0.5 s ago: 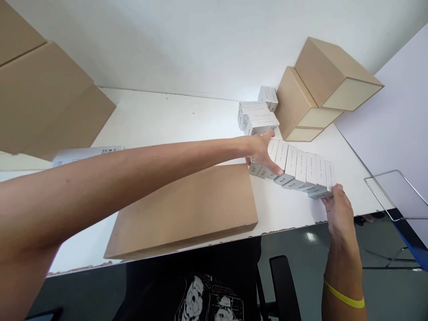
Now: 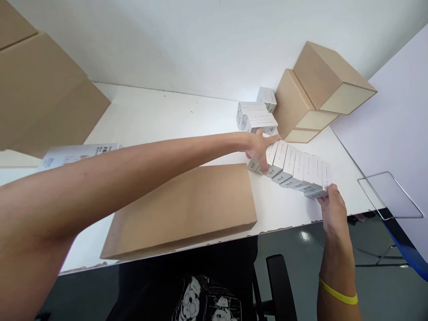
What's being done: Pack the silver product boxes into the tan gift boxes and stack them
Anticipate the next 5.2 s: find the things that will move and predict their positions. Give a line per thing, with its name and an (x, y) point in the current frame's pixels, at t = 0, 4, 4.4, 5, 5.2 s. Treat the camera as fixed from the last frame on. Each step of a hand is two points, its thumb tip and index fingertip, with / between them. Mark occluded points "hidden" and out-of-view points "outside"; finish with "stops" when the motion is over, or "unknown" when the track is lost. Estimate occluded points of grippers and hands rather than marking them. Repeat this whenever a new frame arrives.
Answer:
row of silver product boxes: (292, 167) (180, 91) stops
tan gift box: (182, 211) (199, 229) (191, 193) stops
silver product box: (80, 154) (80, 154) (80, 154) (80, 154) (91, 159)
left hand: (264, 177)/(278, 135) outside/(105, 297) outside/(9, 225) (89, 196)/(95, 149) (97, 180)/(95, 140)
right hand: (335, 183)/(321, 180) (275, 256)/(270, 228) unknown

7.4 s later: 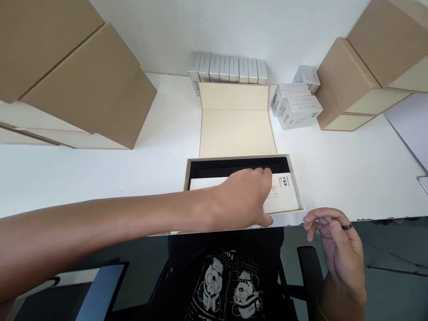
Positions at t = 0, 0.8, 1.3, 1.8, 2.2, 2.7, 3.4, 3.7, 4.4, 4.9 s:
tan gift box: (242, 174) (242, 174) (242, 174) (246, 178) (241, 178) (255, 196) (247, 193) (250, 194) (257, 193) (212, 150)
silver product box: (280, 193) (264, 192) (266, 196) (273, 196) (273, 196) hidden hidden hidden hidden hidden
left hand: (267, 223)/(263, 189) (215, 224)/(236, 179) (227, 205)/(224, 173) (221, 99)/(204, 103) (177, 80)/(182, 91) unknown
right hand: (331, 221)/(315, 218) (263, 220)/(249, 193) (270, 215)/(256, 200) (277, 221)/(262, 192) (326, 236)/(317, 213) (349, 205)/(328, 180) (297, 212)/(306, 176) (296, 211)/(302, 179) unknown

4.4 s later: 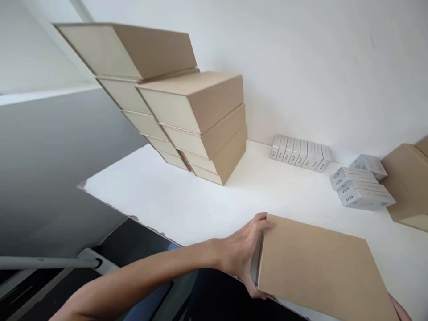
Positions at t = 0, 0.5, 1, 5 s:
tan gift box: (321, 267) (351, 234) outside hidden
left hand: (251, 315)/(273, 228) (277, 308)/(250, 227) (202, 83)/outside (274, 278)/(269, 239)

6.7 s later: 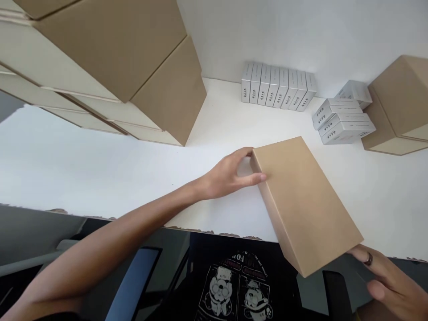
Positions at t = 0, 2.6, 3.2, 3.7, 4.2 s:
tan gift box: (304, 205) (251, 150) (265, 155) (280, 154) (284, 155)
left hand: (266, 179)/(260, 156) (223, 180)/(207, 170) (240, 187)/(222, 176) (236, 188)/(239, 188) (237, 193)/(241, 197)

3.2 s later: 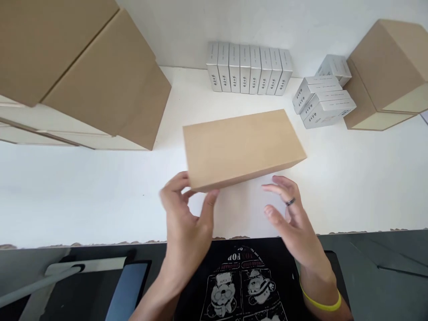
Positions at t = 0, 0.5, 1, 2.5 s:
tan gift box: (241, 150) (258, 147) (263, 147) (275, 178)
left hand: (216, 190)/(194, 181) (214, 190)/(216, 190) (216, 195)/(218, 200) (173, 208)/(176, 183)
right hand: (266, 204)/(272, 179) (291, 179)/(309, 160) (297, 177)/(314, 155) (368, 198)/(359, 167)

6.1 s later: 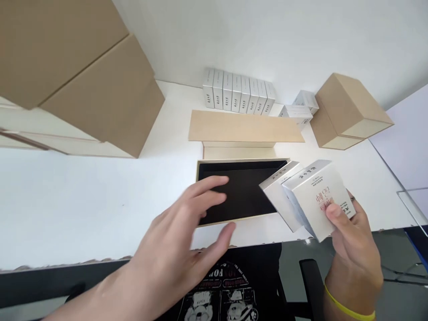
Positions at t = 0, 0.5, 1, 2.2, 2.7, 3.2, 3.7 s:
silver product box: (281, 194) (260, 208) (230, 197) (241, 212) hidden hidden hidden
silver product box: (320, 200) (303, 200) (304, 197) (242, 192) (237, 197) stops
pair of silver product boxes: (297, 114) (297, 114) (297, 114) (297, 114) (291, 109) (313, 148) (306, 157)
left hand: (223, 220)/(225, 201) (246, 218)/(260, 176) (234, 237)/(222, 192) (242, 231)/(244, 183) (237, 219)/(242, 194) (237, 217)/(248, 185) (239, 216)/(246, 181)
right hand: (324, 206)/(320, 193) (305, 207)/(304, 193) (308, 200)/(311, 196) (326, 157)/(326, 152) (294, 125)/(289, 105) (317, 148)/(313, 134) (311, 168)/(306, 143)

